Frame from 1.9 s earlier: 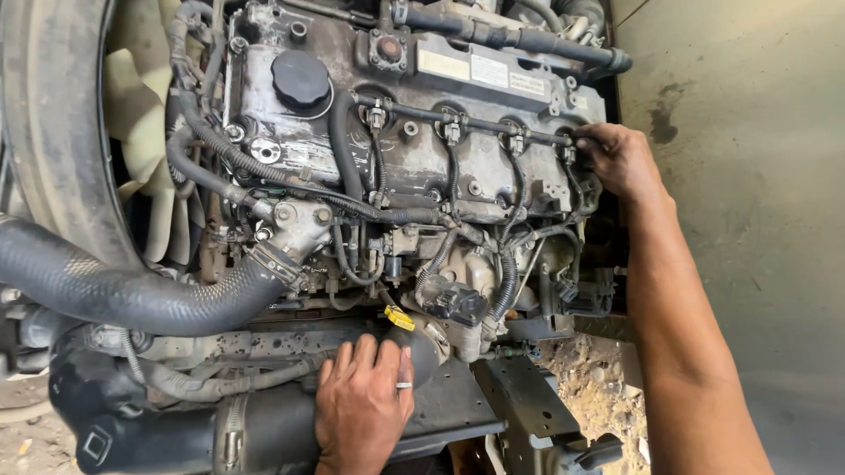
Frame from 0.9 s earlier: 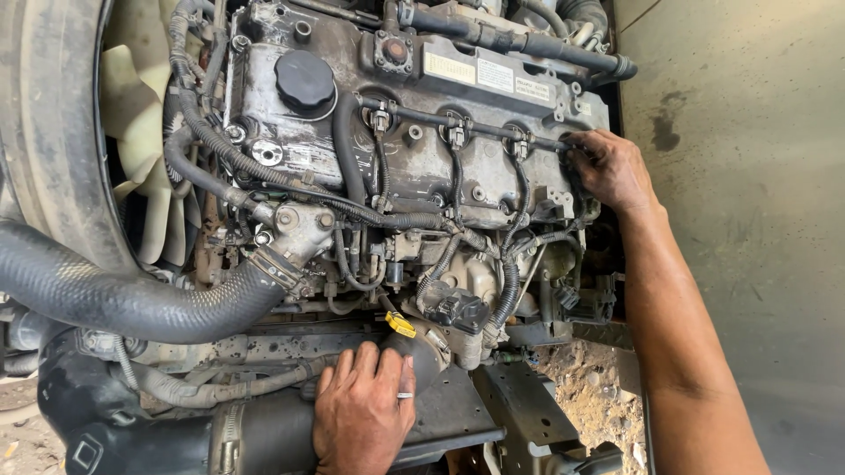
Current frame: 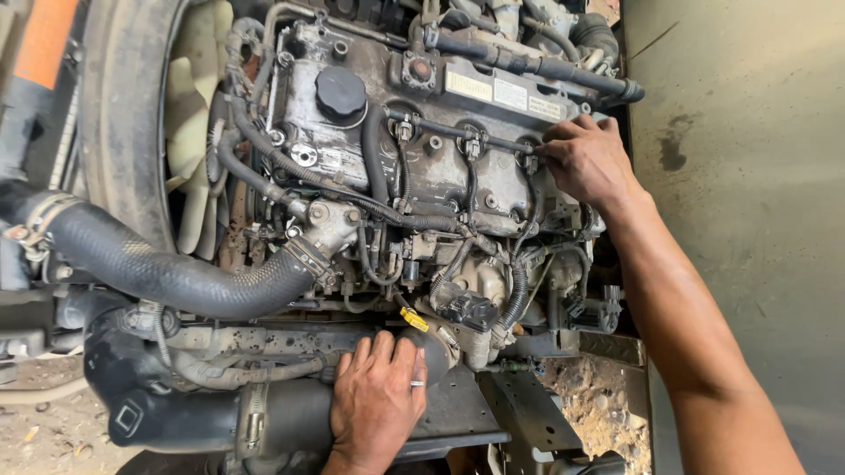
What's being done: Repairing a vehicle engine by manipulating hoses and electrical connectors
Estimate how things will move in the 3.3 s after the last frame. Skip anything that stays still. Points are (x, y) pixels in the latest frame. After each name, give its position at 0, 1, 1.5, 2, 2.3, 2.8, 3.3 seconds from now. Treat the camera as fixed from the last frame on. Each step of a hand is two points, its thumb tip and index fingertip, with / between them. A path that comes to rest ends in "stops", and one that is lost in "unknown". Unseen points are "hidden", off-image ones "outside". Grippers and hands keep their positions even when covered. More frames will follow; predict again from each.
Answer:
small black-handled screwdriver: (415, 384) (412, 384) (408, 377) (401, 355) (391, 349) stops
left hand: (421, 352)/(406, 364) (420, 358)/(406, 364) (414, 358)/(396, 358) (414, 352)/(393, 359) (408, 347)/(381, 353) (404, 344)/(379, 356) (400, 343)/(382, 361)
right hand: (539, 156)/(533, 142) (441, 146)/(403, 116) (688, 380)/(699, 385) outside outside outside outside

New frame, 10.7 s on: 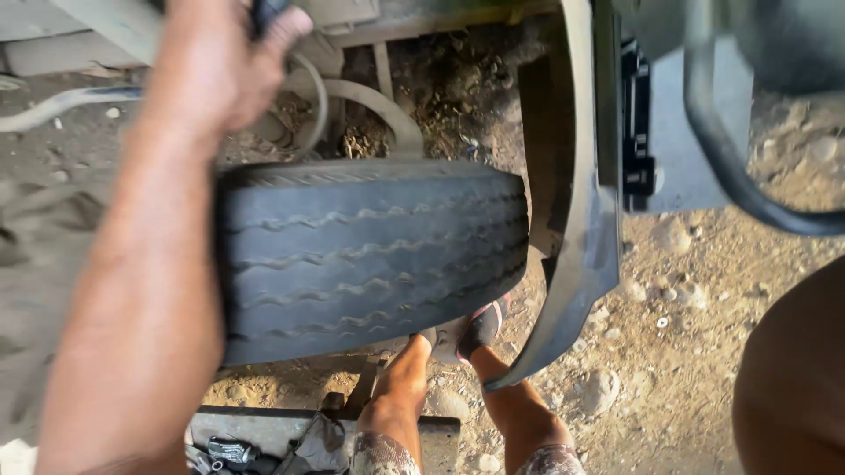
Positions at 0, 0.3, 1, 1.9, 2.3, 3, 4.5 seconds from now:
small black-handled screwdriver: (271, 13) (306, 22) outside outside outside outside outside
left hand: (307, 14)/outside (328, 43)/(312, 41) outside outside outside outside outside

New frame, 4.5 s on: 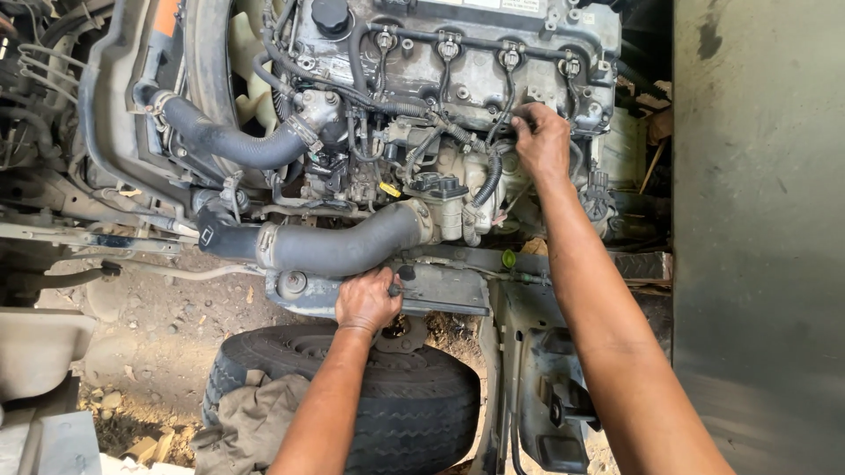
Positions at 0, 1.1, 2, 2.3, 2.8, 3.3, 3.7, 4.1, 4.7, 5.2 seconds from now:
small black-handled screwdriver: (393, 289) (392, 290) (416, 91) (418, 97) (435, 115) (443, 129) (449, 132) (444, 131) (416, 93) (366, 223)
left hand: (397, 278)/(385, 289) (398, 282)/(384, 290) (406, 104)/(404, 98) (410, 110)/(408, 106) (443, 142)/(421, 113) (441, 144)/(443, 117) (438, 143)/(447, 121) (436, 140)/(450, 117) (419, 104)/(421, 97) (382, 234)/(378, 219)
right hand: (512, 122)/(515, 116) (508, 129)/(515, 130) (510, 128)/(515, 131) (513, 125)/(518, 131) (509, 123)/(520, 131) (463, 126)/(481, 98) (466, 122)/(480, 102) (462, 120)/(480, 103) (461, 119)/(480, 101) (495, 108)/(494, 102)

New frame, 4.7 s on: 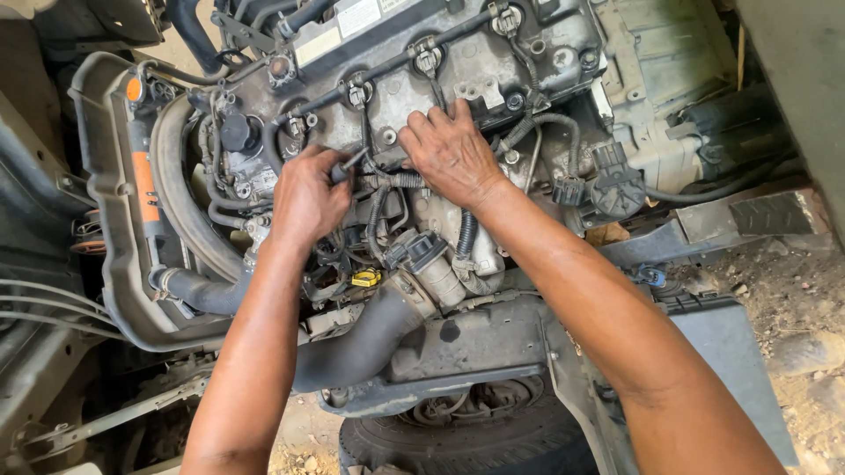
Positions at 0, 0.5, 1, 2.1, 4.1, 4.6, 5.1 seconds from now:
small black-handled screwdriver: (345, 168) (328, 354) outside outside hidden hidden hidden
left hand: (352, 177)/(354, 166) (348, 358)/(341, 341) outside outside outside outside outside
right hand: (407, 164)/(412, 138) (424, 143)/(419, 138) (488, 410)/(495, 400) outside unknown

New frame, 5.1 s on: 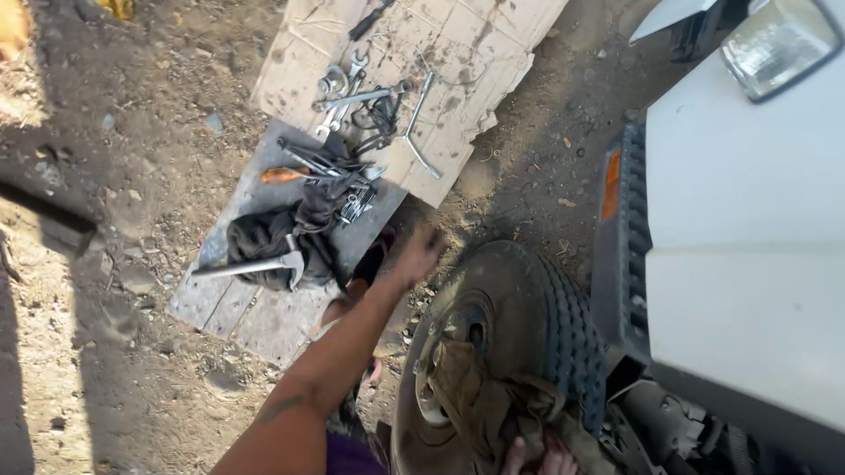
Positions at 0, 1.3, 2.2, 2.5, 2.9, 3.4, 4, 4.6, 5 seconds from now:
olive-brown cloth rag: (495, 409) (495, 409) (519, 438) (520, 422) (532, 463) (537, 442) stops
small metal socket tool: (433, 240) outside outside outside outside outside hidden hidden hidden
left hand: (445, 240)/(446, 241) outside outside outside outside outside outside outside outside
right hand: (515, 435)/(548, 428) outside outside outside outside outside outside outside outside

